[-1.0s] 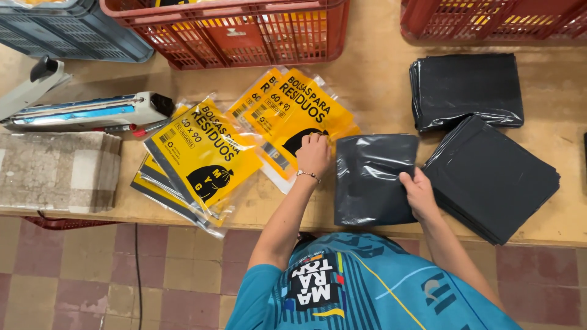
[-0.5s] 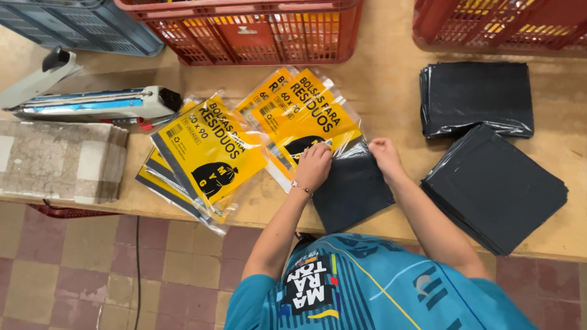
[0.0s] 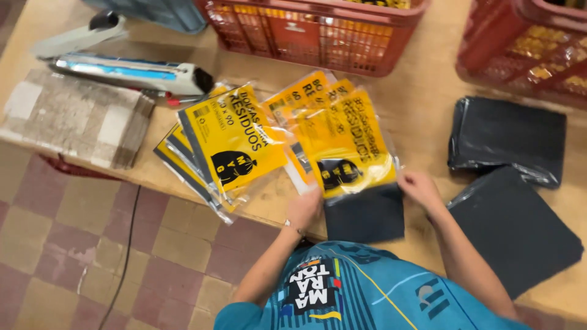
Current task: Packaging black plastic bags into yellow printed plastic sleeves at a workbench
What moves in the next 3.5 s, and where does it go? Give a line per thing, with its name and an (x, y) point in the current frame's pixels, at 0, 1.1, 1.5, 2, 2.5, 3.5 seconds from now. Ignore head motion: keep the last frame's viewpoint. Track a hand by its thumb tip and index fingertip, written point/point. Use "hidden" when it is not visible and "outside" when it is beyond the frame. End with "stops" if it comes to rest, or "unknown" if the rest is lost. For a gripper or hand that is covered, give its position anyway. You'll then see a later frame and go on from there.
yellow printed plastic sleeve: (347, 149) (267, 196) (228, 140) (230, 140) (219, 137) (205, 169)
stack of filled yellow sleeves: (225, 147) (225, 147) (225, 147) (225, 147) (197, 169) (201, 178)
left hand: (318, 199)/(319, 198) (259, 170)/(269, 148) (213, 112)/(209, 102) (202, 115)/(198, 105) (168, 152)/(155, 154) (191, 188)/(190, 183)
right hand: (397, 181)/(399, 181) (242, 207)/(246, 226) (265, 166)/(270, 175) (264, 158)/(265, 164) (211, 114)/(233, 104) (190, 156)/(196, 146)

